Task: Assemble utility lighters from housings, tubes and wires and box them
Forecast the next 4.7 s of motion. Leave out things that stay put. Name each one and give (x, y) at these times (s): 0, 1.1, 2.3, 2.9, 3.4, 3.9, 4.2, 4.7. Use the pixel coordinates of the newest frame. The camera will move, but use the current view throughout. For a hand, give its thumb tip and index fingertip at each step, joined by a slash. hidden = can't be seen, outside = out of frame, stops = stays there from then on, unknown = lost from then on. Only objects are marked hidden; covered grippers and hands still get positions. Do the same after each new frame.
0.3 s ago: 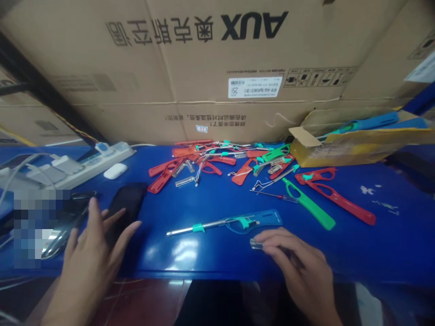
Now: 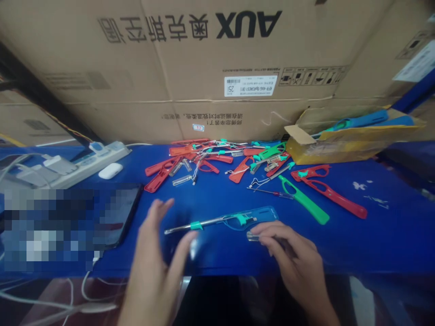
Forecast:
clear lighter fuel tank: (262, 238) (260, 229) (252, 233) (252, 235) (253, 235) stops
left hand: (190, 235)/(159, 201) (251, 240)/(261, 223) (242, 235)/(252, 229) (243, 238)/(254, 230) (241, 239)/(252, 231) (243, 240)/(254, 234) stops
right hand: (263, 236)/(260, 242) (283, 228)/(282, 228) (272, 228)/(267, 231) (272, 231)/(267, 243) (271, 233)/(269, 243) (274, 235)/(270, 249) stops

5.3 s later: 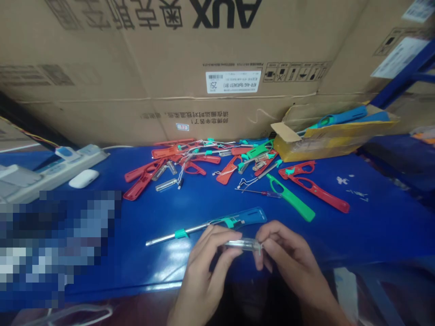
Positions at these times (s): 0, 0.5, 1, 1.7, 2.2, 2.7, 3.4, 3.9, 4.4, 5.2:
clear lighter fuel tank: (243, 244) (258, 243) (260, 234) (237, 239) (242, 238) (240, 246) (241, 248) (250, 253) (255, 234) (256, 233)
left hand: (233, 247)/(241, 240) (244, 246)/(245, 244) (199, 229)/(201, 218) (201, 229)/(208, 224) (224, 223)/(227, 218) (223, 228)/(232, 226) (225, 225)/(226, 228) (228, 228)/(232, 225) (226, 231)/(235, 224) (231, 235)/(238, 234)
right hand: (263, 239)/(256, 247) (257, 249)/(250, 239) (248, 242)/(238, 231) (234, 241)/(225, 227) (236, 245)/(229, 230) (234, 252)/(228, 235) (236, 252)/(231, 246) (240, 254)/(238, 250) (246, 241)/(243, 231) (248, 238)/(243, 229)

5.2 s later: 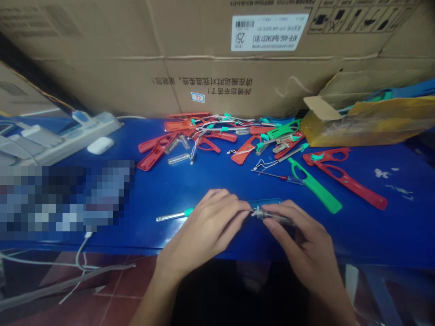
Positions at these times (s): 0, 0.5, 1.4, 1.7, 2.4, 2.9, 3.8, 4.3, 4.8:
clear lighter fuel tank: (275, 216) (273, 216) (270, 216) (270, 215) (268, 216) (266, 217) (264, 218) (272, 217) (273, 217)
left hand: (246, 216)/(253, 216) (247, 216)/(252, 217) (246, 214)/(251, 217) (245, 216)/(250, 219) (246, 217)/(250, 218) (240, 214)/(246, 222) (243, 213)/(247, 220) (210, 209)/(220, 201) (214, 211)/(220, 210)
right hand: (265, 221)/(260, 211) (264, 222)/(259, 209) (263, 221)/(254, 208) (262, 220)/(252, 207) (261, 221)/(251, 210) (259, 221)/(248, 211) (257, 221)/(250, 216) (261, 218)/(262, 212) (262, 216)/(262, 214)

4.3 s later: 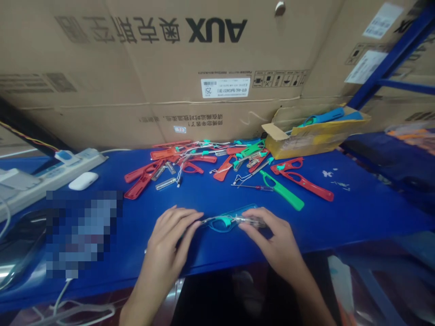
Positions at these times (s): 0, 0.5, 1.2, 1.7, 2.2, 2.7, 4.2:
clear lighter fuel tank: (251, 221) (253, 221) (266, 217) stops
blue lighter housing with metal tube and green trigger: (205, 222) (208, 223) (223, 220) stops
left hand: (199, 224)/(207, 215) (204, 226)/(208, 224) (220, 224)/(224, 224) (217, 221)/(222, 216) (217, 221)/(222, 217) (217, 223)/(222, 218) (238, 230)/(237, 216)
right hand: (243, 224)/(243, 219) (244, 222)/(244, 220) (258, 216)/(256, 216) (259, 217)/(256, 216) (260, 220)/(254, 219) (262, 220)/(253, 217) (263, 228)/(249, 223)

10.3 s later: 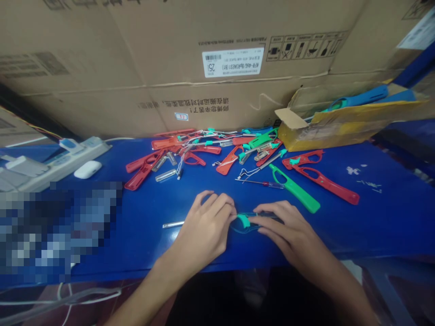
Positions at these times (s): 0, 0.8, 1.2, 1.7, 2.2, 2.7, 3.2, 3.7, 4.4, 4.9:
left hand: (231, 214)/(235, 220) (233, 222)/(237, 218) (233, 222)/(237, 211) (218, 219)/(223, 218) (220, 218)/(225, 219) (219, 218)/(225, 215) (213, 222)/(233, 214) (209, 220)/(233, 215) (210, 219)/(231, 215) (213, 220)/(230, 212)
right hand: (263, 228)/(245, 217) (268, 228)/(240, 219) (269, 229)/(241, 219) (272, 229)/(243, 219) (269, 229)/(243, 220) (245, 231)/(238, 218) (245, 228)/(249, 220) (272, 223)/(265, 212) (279, 225)/(252, 214) (271, 224)/(251, 217)

